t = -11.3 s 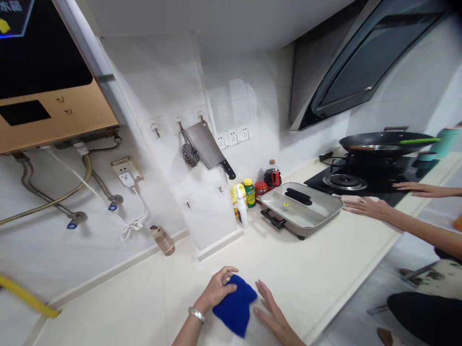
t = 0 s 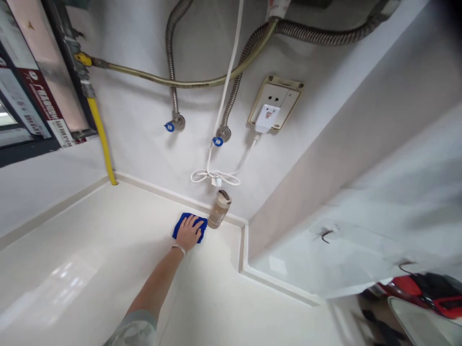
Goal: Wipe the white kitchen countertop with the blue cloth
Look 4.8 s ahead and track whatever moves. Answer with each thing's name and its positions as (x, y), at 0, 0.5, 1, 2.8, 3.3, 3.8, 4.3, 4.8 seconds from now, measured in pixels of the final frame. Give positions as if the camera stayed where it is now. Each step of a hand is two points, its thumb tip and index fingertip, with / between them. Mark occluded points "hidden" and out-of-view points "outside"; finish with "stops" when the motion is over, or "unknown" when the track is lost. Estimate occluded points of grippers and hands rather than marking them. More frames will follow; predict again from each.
blue cloth: (190, 228) (204, 306) outside outside outside outside outside outside
left hand: (199, 229)/(204, 222) (217, 315)/(226, 296) outside outside outside outside outside (193, 305)/(196, 283)

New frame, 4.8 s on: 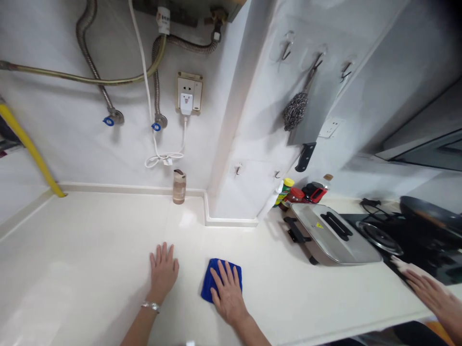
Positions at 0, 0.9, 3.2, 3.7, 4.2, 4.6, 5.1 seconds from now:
blue cloth: (222, 281) (244, 245) (276, 224) (275, 206) (283, 251) (253, 293) (328, 302)
right hand: (213, 289)/(211, 269) (236, 247)/(242, 235) (270, 227)/(273, 220) (270, 211)/(276, 207) (274, 252)/(280, 243) (242, 301)/(245, 277) (316, 304)/(321, 288)

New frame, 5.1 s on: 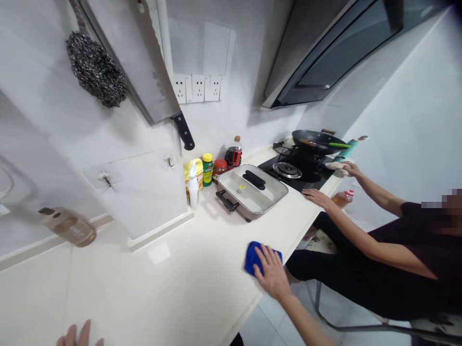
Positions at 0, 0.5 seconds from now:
blue cloth: (262, 260) (242, 254)
right hand: (257, 266)/(257, 248) (231, 258)/(237, 243)

